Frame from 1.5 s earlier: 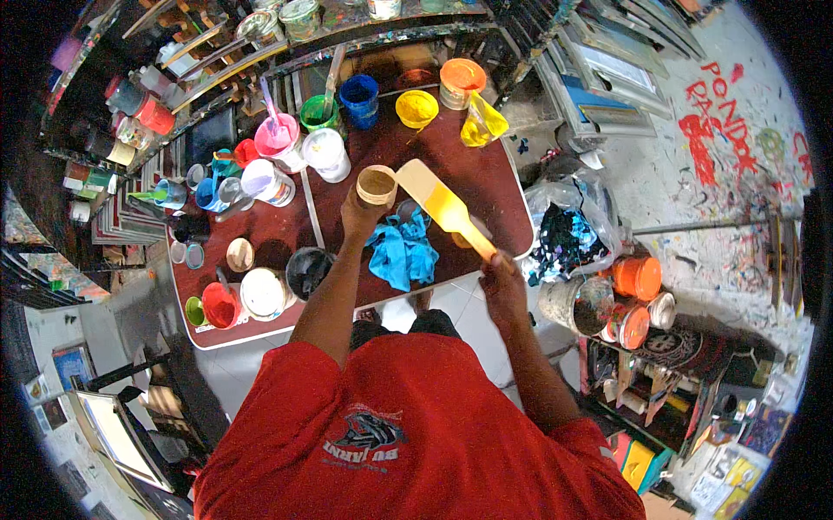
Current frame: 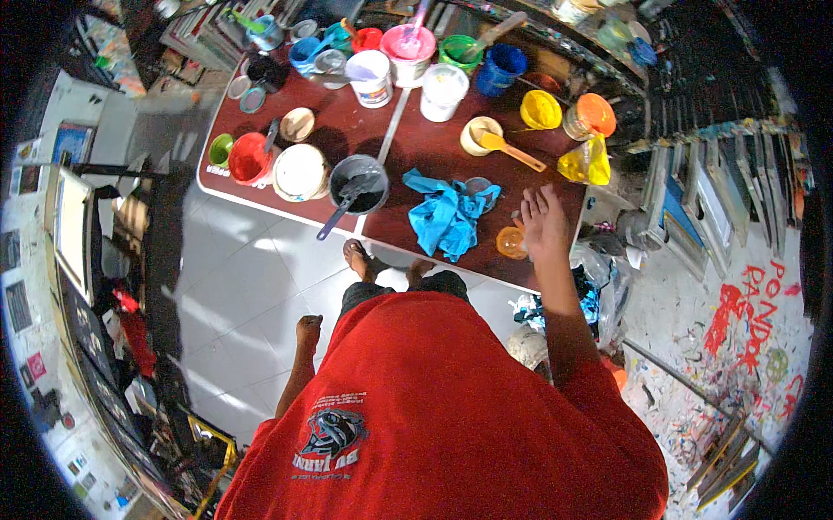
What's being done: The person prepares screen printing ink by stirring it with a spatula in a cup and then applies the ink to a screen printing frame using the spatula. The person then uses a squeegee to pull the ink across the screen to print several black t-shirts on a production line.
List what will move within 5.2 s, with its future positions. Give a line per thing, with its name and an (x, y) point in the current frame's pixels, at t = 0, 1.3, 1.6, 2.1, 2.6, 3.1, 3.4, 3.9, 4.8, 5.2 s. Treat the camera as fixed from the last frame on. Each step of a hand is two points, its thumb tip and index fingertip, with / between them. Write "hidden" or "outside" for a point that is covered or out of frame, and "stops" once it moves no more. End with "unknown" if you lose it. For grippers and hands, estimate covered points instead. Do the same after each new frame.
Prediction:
blue rag: (446, 214) (460, 203) (454, 208) (481, 222) (446, 224) (430, 227) (431, 235) (429, 243) (414, 249) (414, 249)
small clear plastic cup: (478, 188) (478, 188) (478, 188) (478, 188) (478, 188) (478, 188) (478, 188) (478, 188) (463, 204) (227, 281)
left hand: (324, 315)/(321, 317) (269, 335)/(266, 324) (292, 343)/(290, 333) (385, 274)/(385, 253) (439, 293)/(453, 249) (421, 303)/(423, 242) (419, 314)/(414, 238) (428, 324)/(433, 270) (316, 334)/(317, 330) (282, 374)/(289, 375)
right hand: (547, 186)/(538, 183) (464, 220)/(486, 215) (473, 224)/(485, 222) (517, 216)/(522, 209) (426, 230)/(431, 223) (414, 233)/(422, 223) (410, 247)/(416, 231) (403, 257)/(412, 253) (448, 212)/(461, 186) (232, 289)/(224, 270)

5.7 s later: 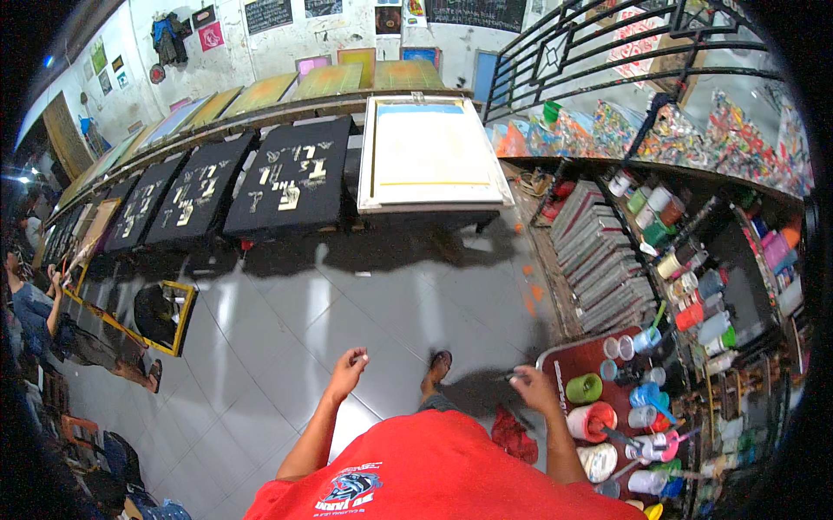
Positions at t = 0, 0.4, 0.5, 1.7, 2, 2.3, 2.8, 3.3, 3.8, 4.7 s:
small clear plastic cup: (519, 378) hidden hidden (541, 309) (541, 309) (541, 309) (541, 309) (541, 309) hidden hidden
aluminium screen printing frame: (431, 149) (431, 149) (431, 149) (429, 169) (427, 170) (426, 173) (423, 180) stops
aluminium squeegee with yellow blade: (433, 194) (433, 194) (433, 194) (433, 194) (433, 194) (433, 194) (433, 194) (433, 194) (433, 192) (431, 174)
left hand: (365, 358)/(364, 352) (350, 227)/(345, 224) (355, 207)/(347, 205) (348, 210)/(348, 226) (346, 209)/(345, 222) (347, 207)/(345, 220) (351, 211)/(352, 224) (345, 221)/(348, 229) (345, 217)/(346, 224) (383, 206)/(378, 186)
right hand: (512, 381)/(515, 371) (541, 219)/(537, 224) (531, 204)/(529, 209) (520, 209)/(516, 216) (516, 201)/(513, 212) (515, 198)/(511, 208) (511, 212)/(510, 219) (514, 220)/(520, 214) (492, 232)/(483, 212) (498, 213)/(489, 202)

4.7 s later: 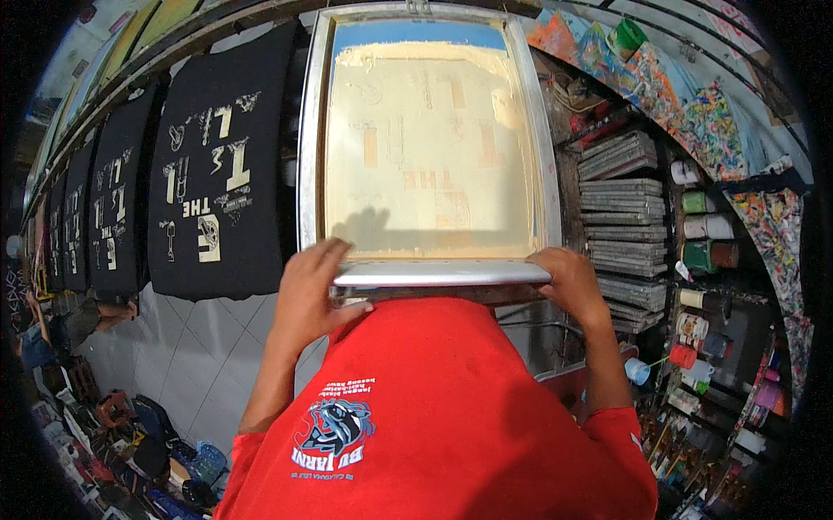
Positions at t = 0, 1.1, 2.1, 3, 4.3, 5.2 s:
aluminium squeegee with yellow blade: (440, 272) (428, 34) (439, 249) (441, 267) (441, 98) (438, 295)
left hand: (349, 290)/(336, 251) (344, 46)/(351, 36) (338, 255)/(338, 242) (346, 287)/(349, 267) (325, 121)/(330, 100) (348, 308)/(346, 284)
right hand: (539, 287)/(532, 262) (501, 51)/(502, 42) (527, 250)/(531, 235) (526, 280)/(520, 259) (531, 121)/(535, 107) (531, 296)/(523, 273)

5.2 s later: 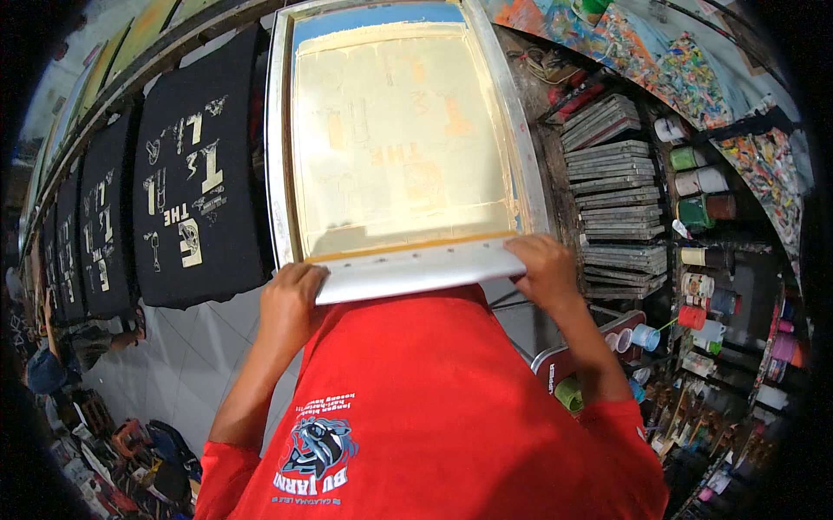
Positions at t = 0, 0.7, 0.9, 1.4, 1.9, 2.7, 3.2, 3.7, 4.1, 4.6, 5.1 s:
aluminium screen printing frame: (401, 136) (401, 136) (401, 136) (401, 136) (401, 136) (401, 136) (399, 132) (394, 133) (250, 162) (189, 196) (210, 179)
aluminium squeegee with yellow blade: (416, 269) (407, 162) (397, 116) (384, 25) (420, 216) (423, 256) (194, 305) stops
left hand: (329, 294)/(323, 269) (306, 169)/(315, 143) (313, 128)/(314, 100) (305, 37)/(306, 23) (308, 247)/(313, 212) (355, 312)/(342, 275) (292, 253)/(290, 256) (263, 269)/(272, 276) (158, 323)/(174, 320) (129, 322)/(143, 322) (134, 292)/(147, 297)
right hand: (521, 263)/(509, 240) (500, 131)/(484, 117) (488, 90)/(472, 79) (462, 24)/(464, 10) (530, 206)/(521, 183) (497, 288)/(513, 244) (549, 211)/(535, 212) (557, 221)/(546, 222) (403, 242)/(404, 237) (277, 270)/(285, 265) (289, 262)/(297, 262)

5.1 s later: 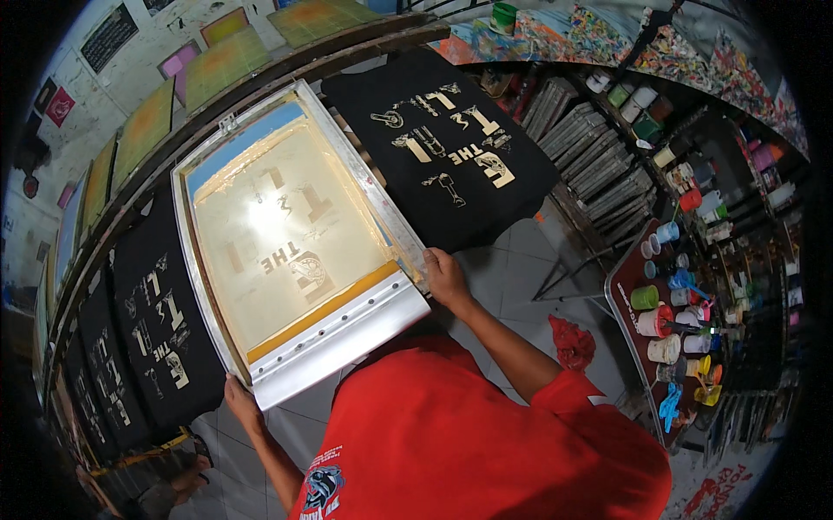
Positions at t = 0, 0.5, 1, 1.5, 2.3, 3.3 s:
left hand: (226, 373)/(243, 377) (231, 368)/(245, 373) (237, 365)/(250, 368) (237, 366)/(249, 370) (237, 360)/(249, 365) (396, 406)/(388, 406)
right hand: (424, 250)/(422, 256) (427, 248)/(426, 251) (440, 243)/(437, 246) (433, 244)/(430, 251) (426, 245)/(427, 252) (533, 386)/(538, 391)

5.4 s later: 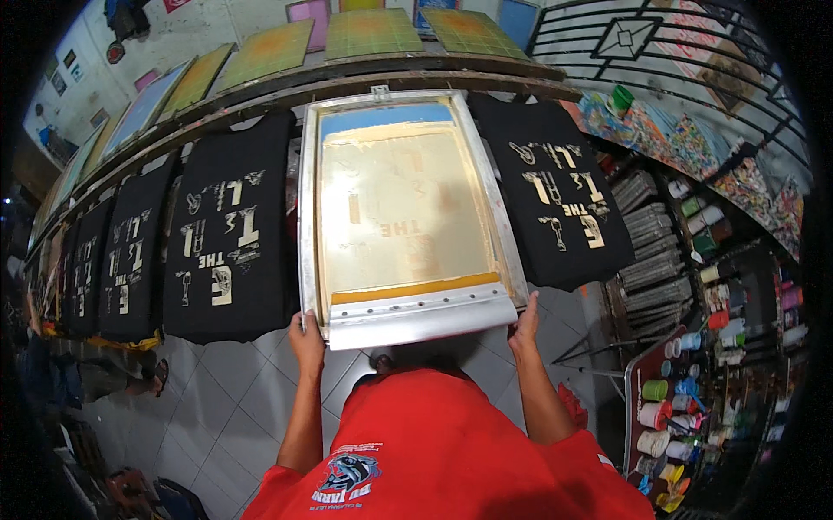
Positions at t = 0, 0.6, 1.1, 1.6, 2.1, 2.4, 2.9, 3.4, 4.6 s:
aluminium squeegee with yellow blade: (420, 315) (420, 315) (416, 314) (412, 297) (417, 273) (396, 147) (390, 143) (412, 266) (405, 234)
left hand: (309, 310)/(309, 313) (295, 313)/(307, 313) (306, 308)/(310, 315) (308, 313)/(309, 315) (336, 295)/(340, 274) (326, 166)/(329, 151) (330, 160)/(329, 149) (335, 287)/(334, 274) (338, 257)/(344, 242)
right hand: (537, 290)/(515, 288) (522, 311)/(531, 297) (500, 327)/(492, 304) (505, 300)/(494, 277) (502, 271)/(491, 254) (463, 148)/(462, 140) (456, 144)/(452, 138) (492, 263)/(492, 251) (485, 238)/(473, 224)

